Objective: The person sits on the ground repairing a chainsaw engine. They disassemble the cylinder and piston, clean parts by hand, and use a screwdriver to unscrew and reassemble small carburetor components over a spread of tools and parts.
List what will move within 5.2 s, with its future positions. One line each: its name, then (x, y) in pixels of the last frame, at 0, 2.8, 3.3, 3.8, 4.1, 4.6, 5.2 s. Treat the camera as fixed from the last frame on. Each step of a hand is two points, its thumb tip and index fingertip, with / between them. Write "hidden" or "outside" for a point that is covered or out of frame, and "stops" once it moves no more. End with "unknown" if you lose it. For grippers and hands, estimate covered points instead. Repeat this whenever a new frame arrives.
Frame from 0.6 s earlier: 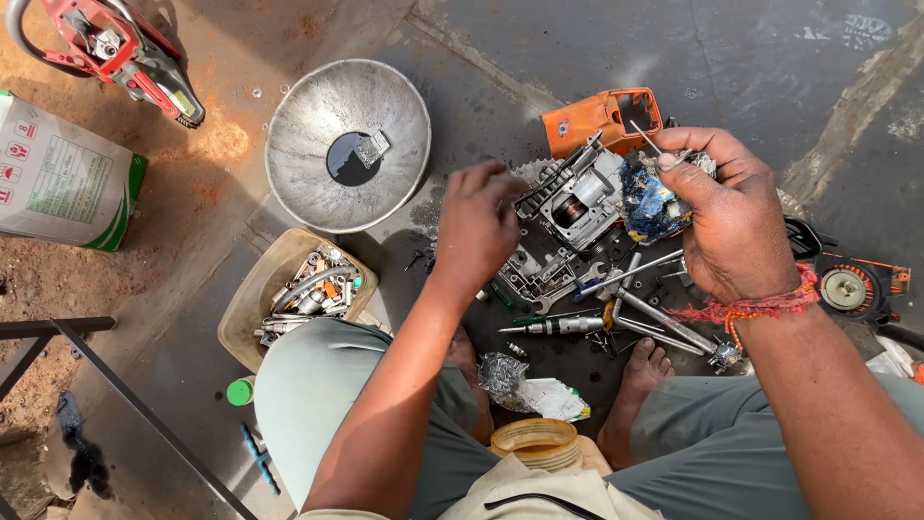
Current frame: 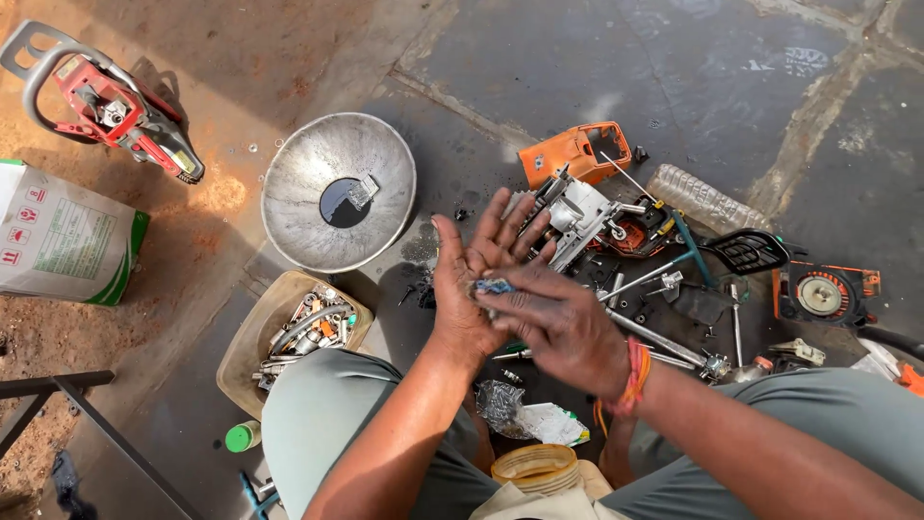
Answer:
dirty blue and white rag: (492, 287) hidden hidden hidden hidden (672, 383) (644, 377)
finned engine cylinder with beige intake flange: (791, 355) (791, 355) (806, 378) (820, 369) (893, 329) (601, 279) (604, 263)
right hand: (509, 311)/(488, 285) (811, 421)/(857, 427) (798, 389)/(864, 388) (818, 398)/(878, 386) (880, 370)/outside (595, 381)/(633, 283) (571, 368)/(628, 279)

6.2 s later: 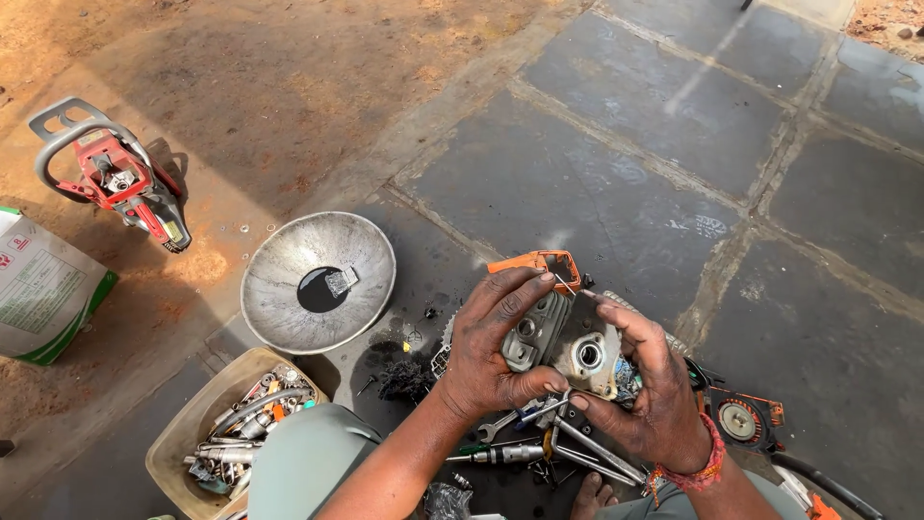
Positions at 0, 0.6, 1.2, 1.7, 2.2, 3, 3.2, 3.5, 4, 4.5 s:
dirty blue and white rag: (625, 378) (621, 373) (619, 376) (631, 360) (643, 345) (639, 362) (630, 362) (609, 359) (598, 353) (600, 365)
finned engine cylinder with beige intake flange: (563, 341) (562, 344) (561, 346) (563, 321) (564, 329) (562, 329) (558, 332) (552, 338) (532, 334) (532, 329)
left hand: (567, 392)/(548, 277) (574, 424)/(560, 289) (567, 419)/(561, 293) (560, 314)/(549, 289) (542, 298)/(559, 296) (575, 339)/(551, 296) (562, 330)/(547, 302) (544, 312)/(544, 300) (514, 288)/(530, 308) (525, 295)/(526, 292)
right hand: (573, 395)/(604, 307) (573, 391)/(604, 305) (574, 392)/(600, 308) (625, 326)/(600, 302) (603, 348)/(607, 304) (600, 363)/(607, 313) (596, 364)/(603, 317) (581, 361)/(587, 330) (582, 343)/(574, 335) (597, 347)/(575, 321)

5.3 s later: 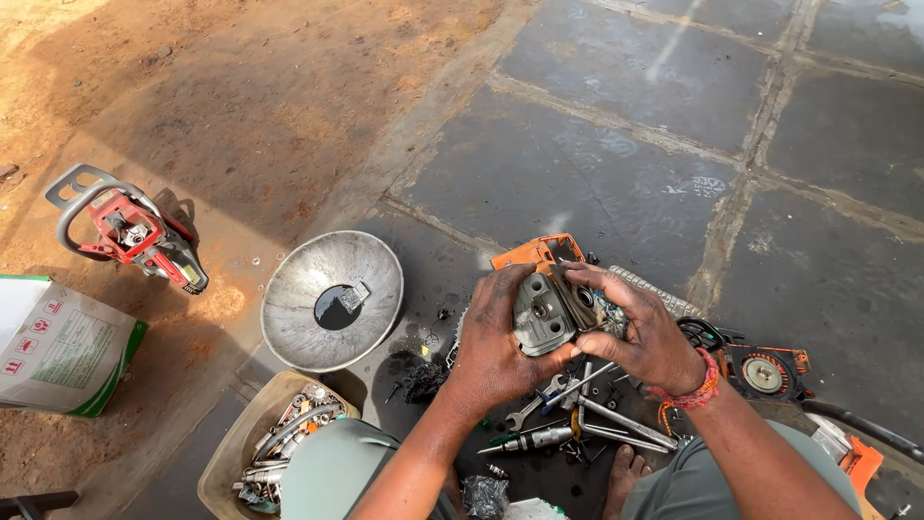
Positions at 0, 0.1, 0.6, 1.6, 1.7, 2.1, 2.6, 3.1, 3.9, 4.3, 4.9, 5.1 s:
dirty blue and white rag: (608, 312) (613, 320) (613, 313) (612, 300) (597, 297) (595, 306) (593, 319) hidden hidden hidden (511, 337) (512, 344)
finned engine cylinder with beige intake flange: (549, 309) (550, 315) (551, 312) (514, 287) (511, 287) (496, 286) (501, 284) (507, 286) (510, 293) (508, 295) (502, 291) (522, 290)
left hand: (574, 353)/(531, 268) (573, 358)/(536, 268) (582, 361)/(534, 276) (536, 299)/(486, 257) (532, 291)/(485, 264) (500, 276)/(468, 268) (457, 265)/(489, 259) (455, 257)/(480, 245) (465, 262)/(483, 255) (480, 259)/(483, 262) (458, 257)/(483, 266) (473, 266)/(497, 263)
right hand: (581, 338)/(571, 274) (578, 354)/(573, 276) (586, 337)/(572, 277) (612, 301)/(616, 272) (584, 308)/(589, 278) (519, 351)/(523, 308) (598, 336)/(604, 308) (505, 400)/(485, 393) (505, 393)/(487, 398) (506, 379)/(494, 382) (530, 372)/(504, 362) (537, 358)/(508, 360)

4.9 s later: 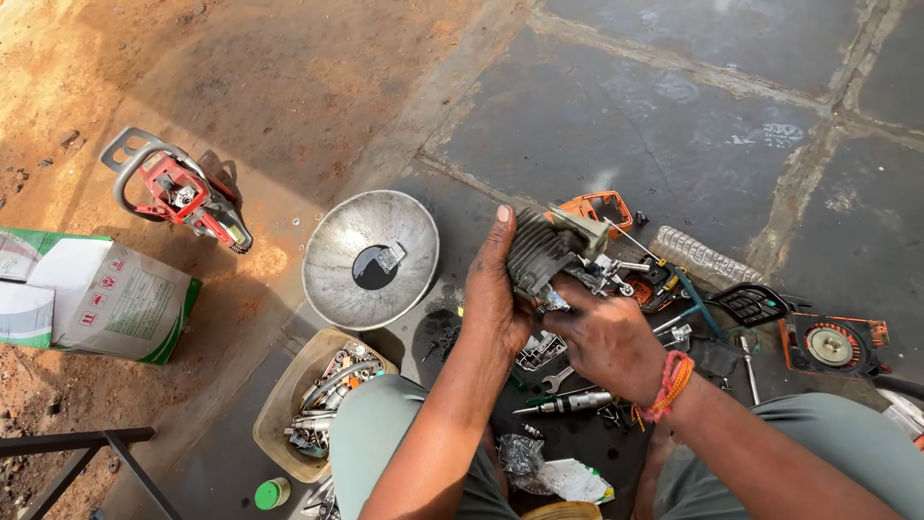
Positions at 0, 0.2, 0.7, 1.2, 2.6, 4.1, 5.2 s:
dirty blue and white rag: (553, 299) (554, 307) (557, 327) (560, 318) (641, 273) (665, 291) (635, 391)
finned engine cylinder with beige intake flange: (546, 251) (567, 250) (552, 266) (542, 265) (552, 278) (532, 265) (576, 289)
left hand: (499, 214)/(525, 224) (514, 224)/(541, 221) (550, 243)/(548, 211) (513, 237)/(533, 223) (558, 291)/(527, 243) (490, 229)/(523, 215) (557, 255)/(582, 218)
right hand: (572, 336)/(545, 325) (580, 322)/(549, 323) (571, 359)/(556, 377) (585, 343)/(577, 357) (639, 275)/(638, 249) (653, 273)/(657, 261) (625, 305)/(583, 323)

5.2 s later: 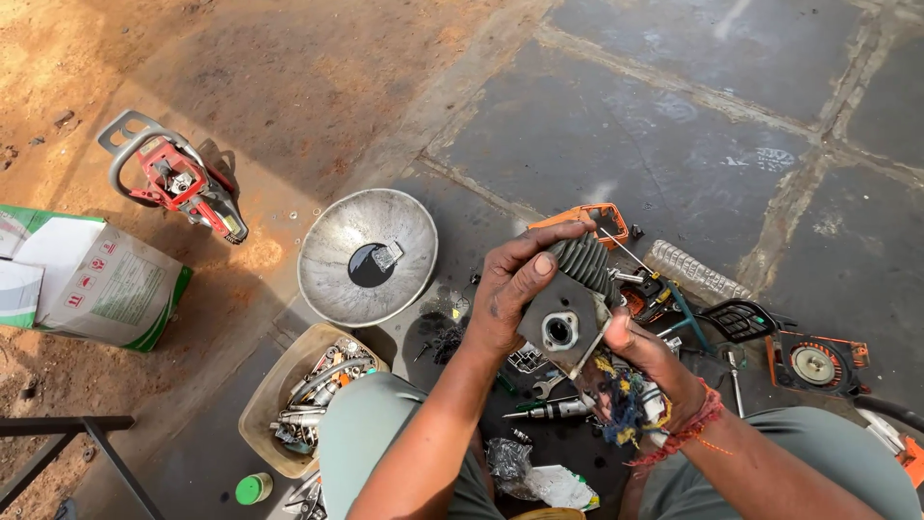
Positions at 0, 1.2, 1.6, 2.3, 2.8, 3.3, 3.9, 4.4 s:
dirty blue and white rag: (624, 402) hidden (617, 322) (626, 323) (547, 354) (588, 304) (600, 309) (610, 314)
finned engine cylinder with beige intake flange: (569, 299) (559, 290) (496, 246) (519, 262) (552, 272) (576, 257) (548, 291) (482, 284)
left hand: (552, 264)/(578, 229) (540, 254)/(552, 232) (449, 218)/(485, 215) (444, 238)/(523, 213) (492, 256)/(528, 225) (532, 253)/(541, 224) (561, 276)/(549, 242) (424, 240)/(501, 213)
right hand: (616, 317)/(575, 333) (536, 363)/(543, 334) (618, 295)/(616, 266) (610, 327)/(624, 312) (530, 369)/(518, 329) (581, 303)/(574, 297) (580, 343)/(578, 339) (611, 343)/(590, 312)

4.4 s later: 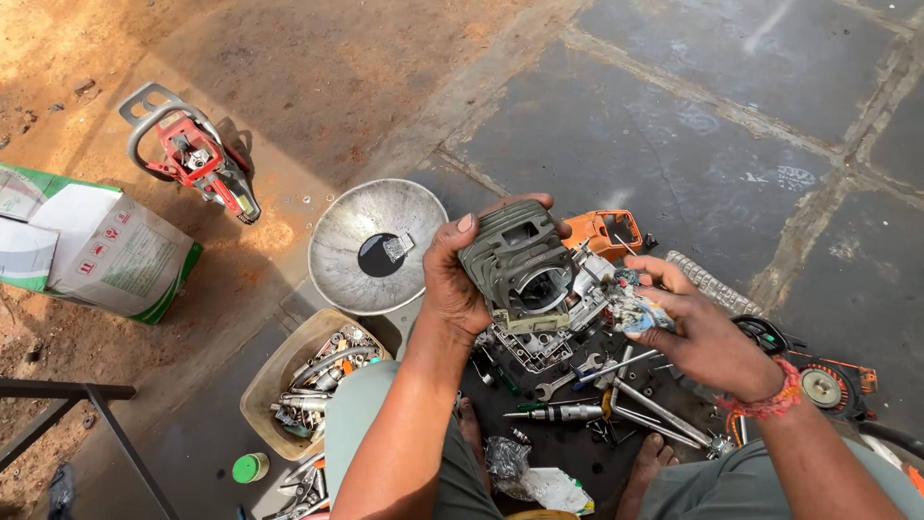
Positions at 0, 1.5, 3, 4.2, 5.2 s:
dirty blue and white rag: (635, 306) (593, 455) stops
finned engine cylinder with beige intake flange: (520, 266) (546, 266) (549, 248) (550, 245) (578, 260)
left hand: (468, 218)/(542, 197) (503, 210)/(545, 207) (490, 203)/(542, 215) (486, 209)/(548, 217) (521, 229)/(578, 237)
right hand: (633, 335)/(616, 303) (556, 328)/(543, 319) (562, 333)/(567, 322) (567, 335)/(558, 324) (601, 294)/(604, 282)

